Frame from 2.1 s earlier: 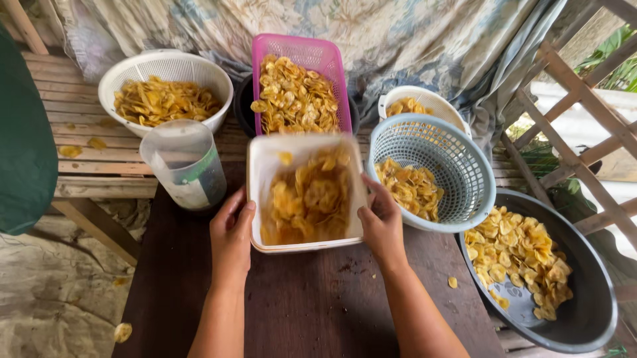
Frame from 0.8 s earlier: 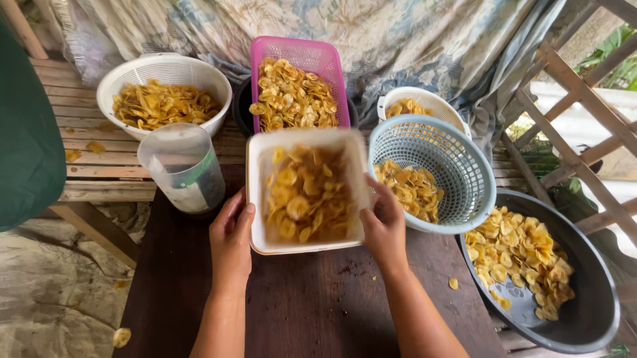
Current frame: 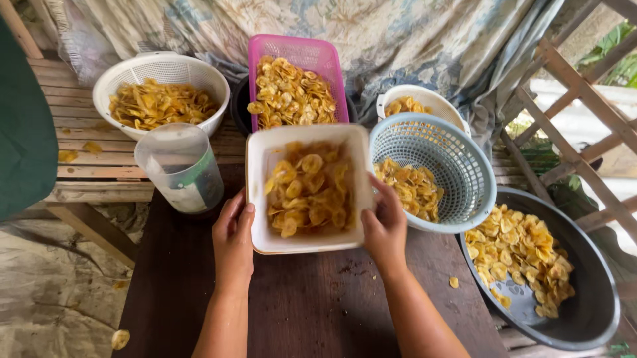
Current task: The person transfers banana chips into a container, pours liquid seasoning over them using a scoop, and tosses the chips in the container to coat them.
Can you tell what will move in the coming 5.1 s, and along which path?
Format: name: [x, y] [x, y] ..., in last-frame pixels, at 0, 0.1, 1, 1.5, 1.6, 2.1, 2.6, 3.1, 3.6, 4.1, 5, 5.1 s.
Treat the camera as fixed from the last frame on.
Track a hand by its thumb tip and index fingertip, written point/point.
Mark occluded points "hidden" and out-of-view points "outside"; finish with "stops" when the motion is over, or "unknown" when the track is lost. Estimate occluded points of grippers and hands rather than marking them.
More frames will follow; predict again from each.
right hand: [366, 216]/[371, 178] [363, 215]/[365, 178] [370, 214]/[381, 180] [372, 212]/[382, 177] [367, 212]/[375, 177] [369, 213]/[378, 178] [373, 214]/[384, 179] [370, 216]/[379, 180] [366, 213]/[372, 178] [360, 213]/[363, 178] [366, 213]/[374, 177] [361, 210]/[361, 177]

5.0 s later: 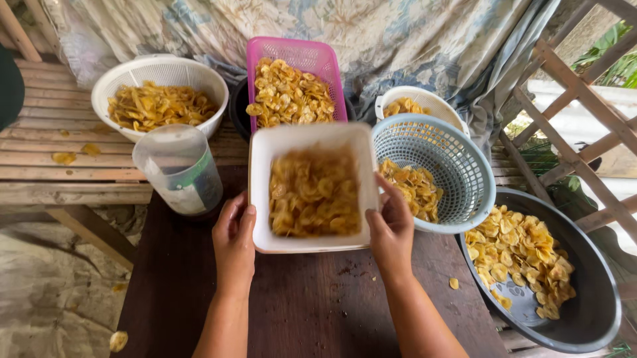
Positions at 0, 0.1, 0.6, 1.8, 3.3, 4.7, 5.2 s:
white square plastic container of banana chips: [313, 188] [307, 192] [311, 188] [311, 191] [308, 190] [309, 201] [306, 195]
right hand: [367, 213]/[375, 178] [362, 211]/[361, 178] [367, 215]/[373, 180] [366, 214]/[373, 178] [362, 213]/[367, 178] [361, 213]/[363, 180] [362, 211]/[362, 178]

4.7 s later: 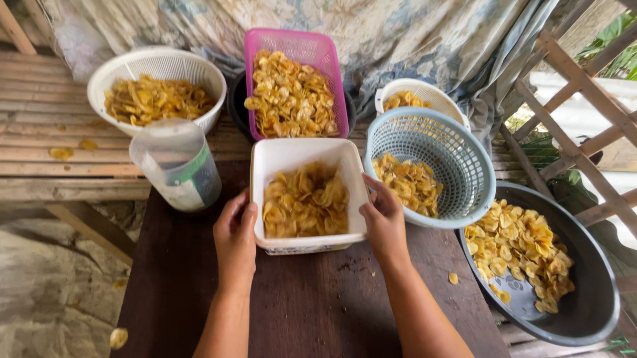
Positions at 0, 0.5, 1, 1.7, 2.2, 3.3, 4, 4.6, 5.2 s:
white square plastic container of banana chips: [308, 196] [305, 190] [307, 185] [315, 180] [310, 184] [313, 181] [309, 192] [316, 185] [318, 180]
right hand: [360, 208]/[362, 175] [361, 205]/[360, 173] [363, 207]/[366, 171] [375, 209]/[386, 173] [371, 209]/[375, 173] [371, 208]/[379, 171] [363, 205]/[364, 173] [373, 208]/[379, 173] [376, 211]/[388, 174]

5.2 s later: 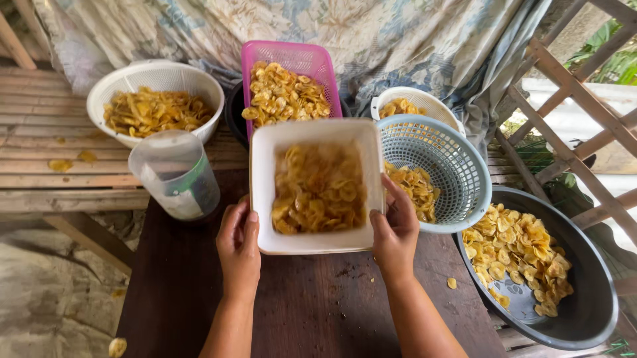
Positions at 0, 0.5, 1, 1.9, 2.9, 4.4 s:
right hand: [374, 217]/[385, 181] [370, 216]/[377, 179] [363, 216]/[367, 180] [372, 215]/[381, 179] [366, 215]/[371, 180] [373, 219]/[386, 182]

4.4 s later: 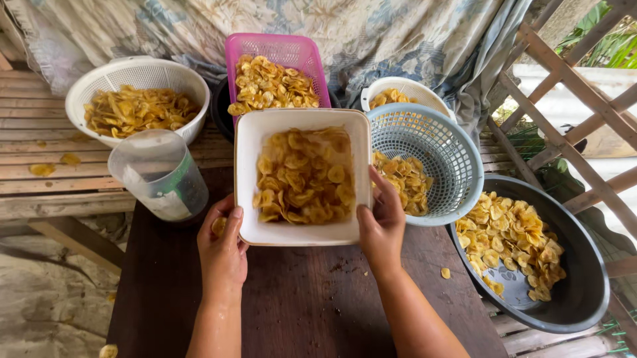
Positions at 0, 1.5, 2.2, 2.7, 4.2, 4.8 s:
white square plastic container of banana chips: [303, 178] [294, 195] [297, 180] stops
left hand: [239, 208]/[239, 199] [237, 210]/[236, 209] [235, 210]/[236, 208] [234, 209]/[233, 210] [234, 210]/[236, 212] [238, 208]/[241, 202]
right hand: [362, 210]/[374, 172] [347, 206]/[347, 171] [356, 212]/[365, 173] [351, 210]/[356, 173] [362, 208]/[372, 173] [357, 209]/[361, 170]

